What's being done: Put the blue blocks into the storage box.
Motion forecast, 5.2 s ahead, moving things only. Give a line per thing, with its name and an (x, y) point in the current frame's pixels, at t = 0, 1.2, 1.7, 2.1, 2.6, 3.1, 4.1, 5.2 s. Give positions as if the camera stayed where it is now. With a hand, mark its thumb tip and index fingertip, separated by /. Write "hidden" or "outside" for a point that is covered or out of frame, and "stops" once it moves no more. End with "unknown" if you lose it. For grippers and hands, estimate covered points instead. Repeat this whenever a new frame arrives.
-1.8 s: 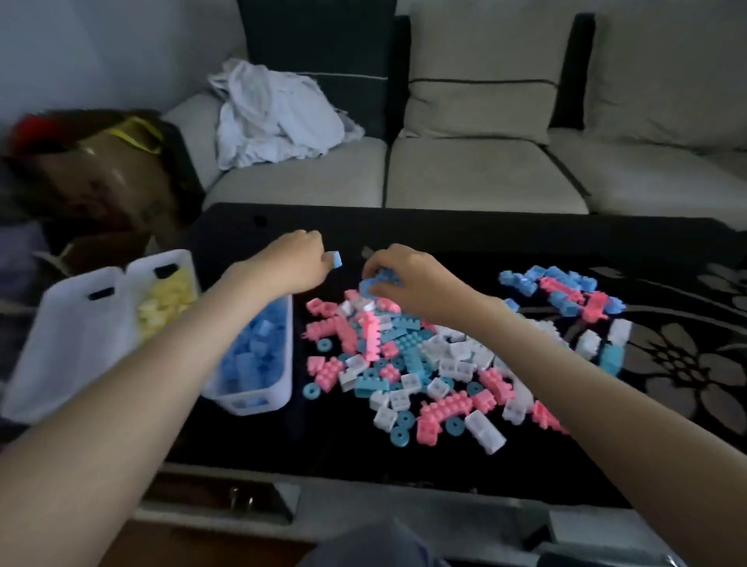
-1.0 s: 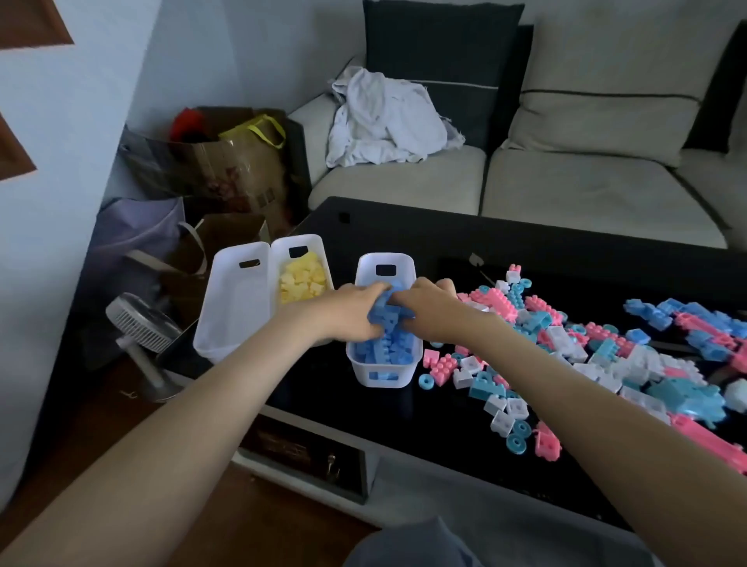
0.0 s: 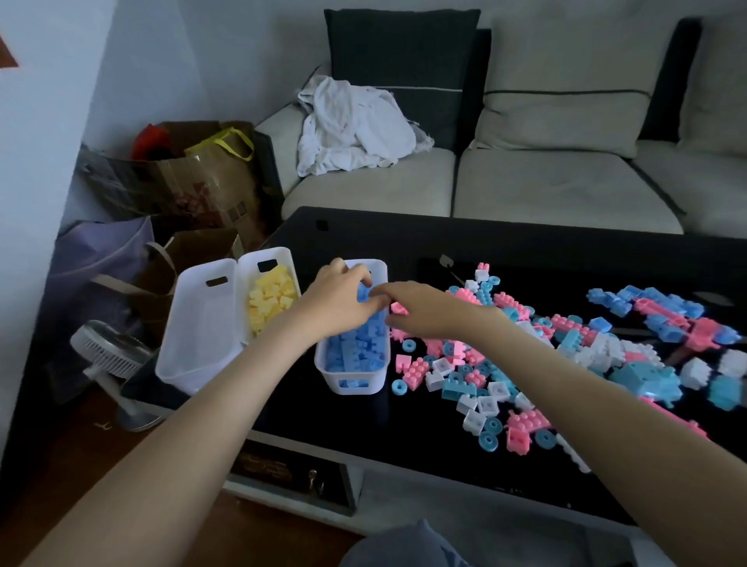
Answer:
small bunch of blue blocks: (602, 297) (614, 303) (603, 305) (595, 306) (583, 308) (430, 283) hidden hidden
handful of blue blocks: (665, 329) (658, 327) (664, 310) (636, 295) (617, 301) (464, 279) hidden hidden
left hand: (386, 296)/(370, 280) (613, 306)/(608, 291) (596, 295)/(589, 294) (599, 313)/(587, 312) (588, 304)/(576, 299) (432, 281)/(424, 279) (334, 309)/(349, 276) (494, 297)/(512, 262)
right hand: (386, 315)/(367, 294) (644, 331)/(649, 326) (647, 297)/(640, 299) (626, 295)/(627, 284) (613, 304)/(608, 292) (459, 281)/(451, 269) (368, 348)/(336, 267) (563, 313)/(551, 290)

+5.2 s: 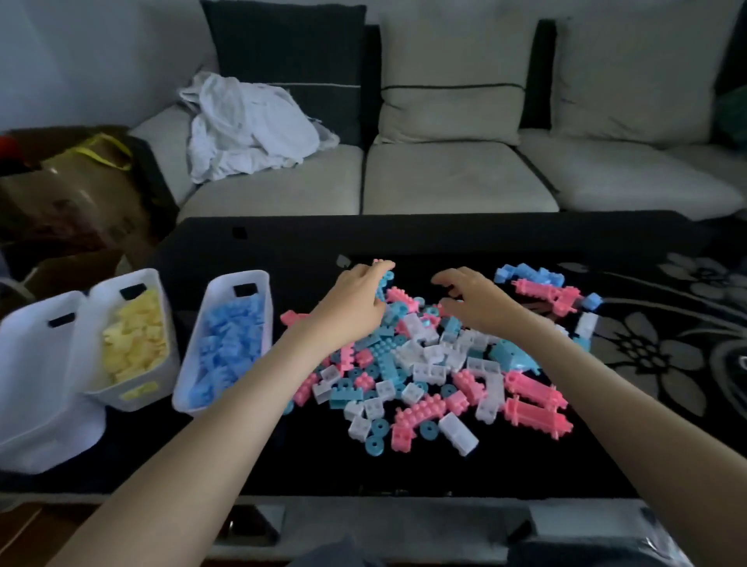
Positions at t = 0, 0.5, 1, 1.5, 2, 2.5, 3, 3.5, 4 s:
long blue block: (537, 275) (537, 275) (537, 275) (537, 275) (537, 275) (537, 289) (498, 258) (248, 291) (220, 313)
small blue block: (592, 302) (592, 302) (592, 302) (592, 302) (592, 302) (587, 286) (522, 251) (278, 293) (242, 315)
left hand: (377, 295)/(391, 258) (496, 278)/(518, 252) (498, 289)/(494, 277) (497, 283)/(479, 285) (487, 269)/(477, 268) (509, 285)/(500, 285) (474, 258)/(462, 263) (257, 287)/(244, 291) (236, 313)/(228, 312)
right hand: (444, 301)/(434, 280) (532, 274)/(523, 254) (518, 299)/(513, 271) (529, 305)/(522, 292) (571, 261)/(569, 258) (569, 289)/(570, 285) (512, 249)/(510, 245) (281, 291)/(283, 286) (242, 332)/(236, 307)

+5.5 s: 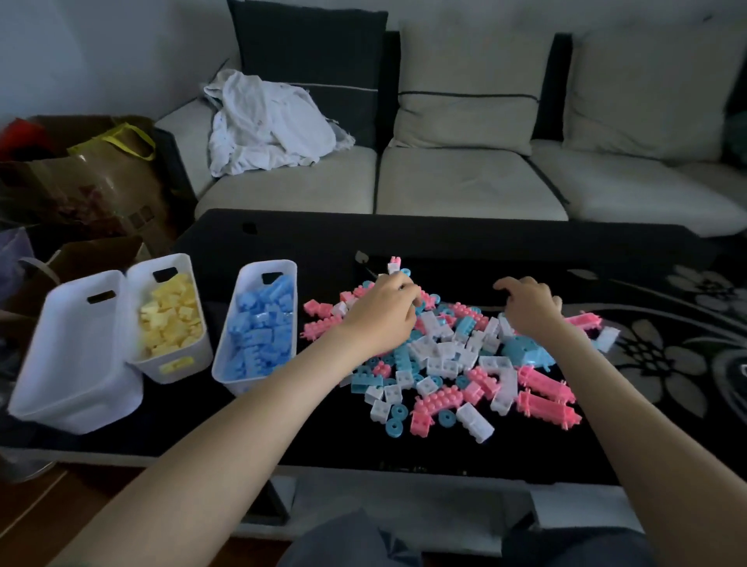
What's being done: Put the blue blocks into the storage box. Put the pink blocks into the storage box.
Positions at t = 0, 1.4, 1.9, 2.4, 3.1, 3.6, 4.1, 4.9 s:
white storage box with blue blocks: (259, 327) (259, 327) (270, 306) (267, 271) stops
white storage box with yellow blocks: (169, 318) (158, 314) (200, 299) (206, 277) (210, 284) stops
white plastic storage box: (76, 347) (76, 347) (76, 347) (76, 347) (59, 343) (39, 347) (278, 235) (697, 354)
left hand: (411, 300)/(416, 299) (221, 297)/(218, 278) (229, 321)/(234, 328) (231, 301)/(223, 289) (112, 368)/(103, 374) (77, 338)/(72, 348) (323, 275)/(327, 268) (603, 385)/(575, 352)
right hand: (512, 300)/(495, 281) (279, 297)/(276, 280) (262, 351)/(242, 326) (260, 315)/(236, 268) (138, 373)/(106, 334) (113, 326)/(131, 302) (322, 236)/(302, 258) (713, 402)/(690, 348)

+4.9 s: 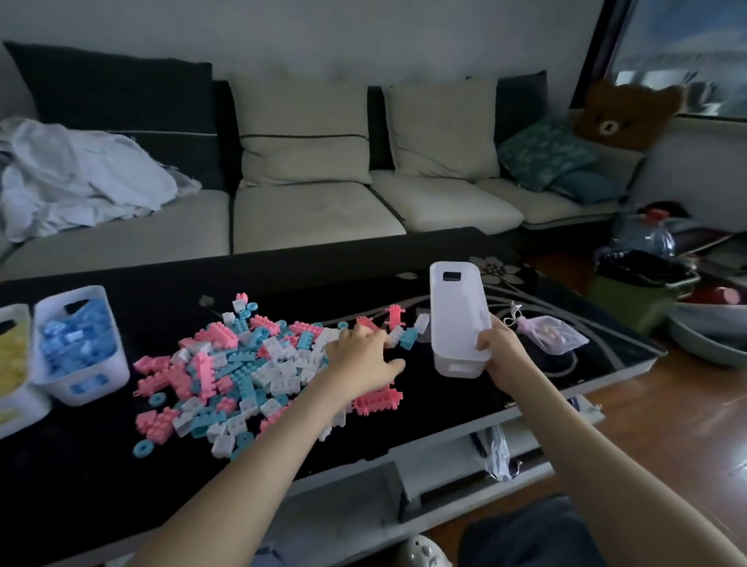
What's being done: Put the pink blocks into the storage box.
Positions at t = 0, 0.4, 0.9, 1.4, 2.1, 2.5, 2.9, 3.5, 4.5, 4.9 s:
white plastic storage box: (460, 318) (446, 325) stops
pair of large pink chassis blocks: (378, 399) (383, 385) (372, 327) (315, 309) (320, 321) (337, 322) (438, 302) (435, 329) stops
handful of pink blocks: (381, 320) (381, 320) (391, 314) (381, 321) (368, 329) (375, 301) (468, 297) (442, 318) hidden hidden
long pink studded block: hidden hidden hidden (288, 414) hidden hidden hidden hidden (285, 406) (289, 381)
left hand: (406, 359)/(390, 340) (381, 394)/(372, 369) (376, 332)/(365, 317) (315, 297)/(331, 298) (326, 300)/(333, 314) (345, 306)/(349, 311) (445, 296)/(451, 298) (423, 305)/(424, 293) (278, 410)/(265, 397) (284, 380)/(269, 378)
right hand: (479, 349)/(462, 315) (456, 333)/(469, 294) (403, 300)/(390, 294) (384, 305)/(380, 306) (356, 329)/(372, 294) (362, 300)/(372, 277) (454, 285)/(473, 271) (456, 280)/(458, 278) (279, 412)/(286, 413) (309, 316)/(310, 321)

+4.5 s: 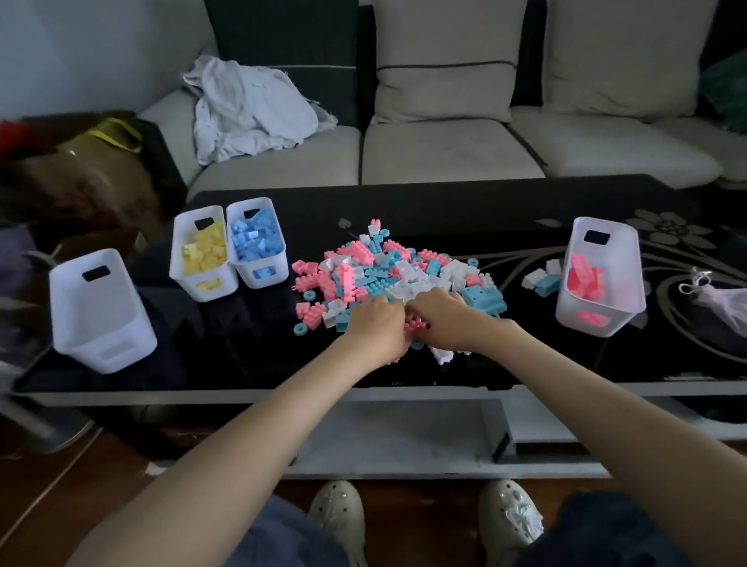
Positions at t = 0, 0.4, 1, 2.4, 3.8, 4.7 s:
long pink studded block: (414, 324) (420, 302) (399, 268) (515, 236) hidden hidden
handful of pink blocks: (434, 257) (430, 255) (425, 252) (574, 225) (614, 270) hidden
left hand: (409, 324)/(397, 312) (417, 299)/(403, 295) (398, 274)/(388, 253) (523, 241)/(524, 213) (448, 248)/(449, 243) (324, 318)/(313, 296)
right hand: (410, 327)/(416, 329) (444, 246)/(443, 252) (430, 256)/(426, 244) (564, 232)/(571, 239) (474, 263)/(478, 223) (342, 291)/(342, 278)

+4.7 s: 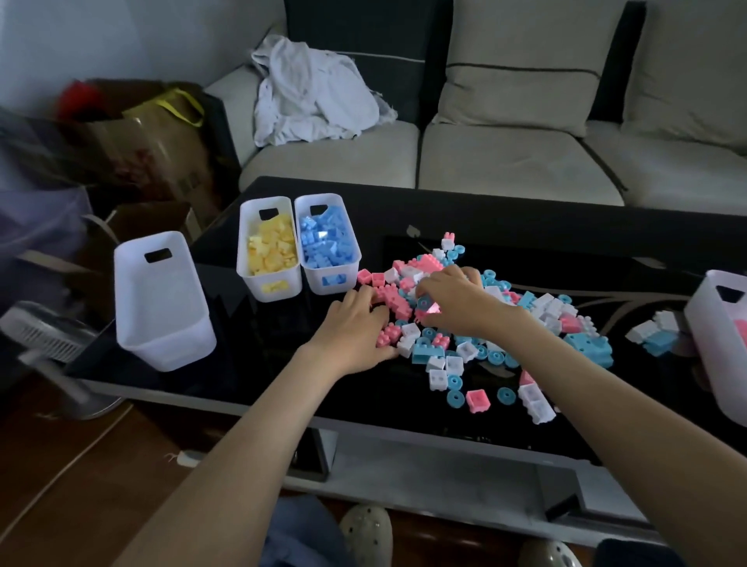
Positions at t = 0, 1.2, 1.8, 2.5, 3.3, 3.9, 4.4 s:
bunch of long pink blocks: (431, 306) (431, 264) (524, 263) outside outside outside outside
small bunch of pink blocks: (389, 298) (384, 284) (472, 261) outside hidden hidden hidden
left hand: (397, 342)/(384, 314) (362, 287)/(364, 277) (460, 273)/(454, 262) outside/(733, 306) (740, 344)/(745, 340) (661, 302)/(680, 287) (502, 318)/(531, 321)
right hand: (418, 313)/(418, 298) (429, 265)/(440, 274) (511, 247)/(508, 250) outside outside (743, 315)/(720, 299) (554, 372)/(528, 355)

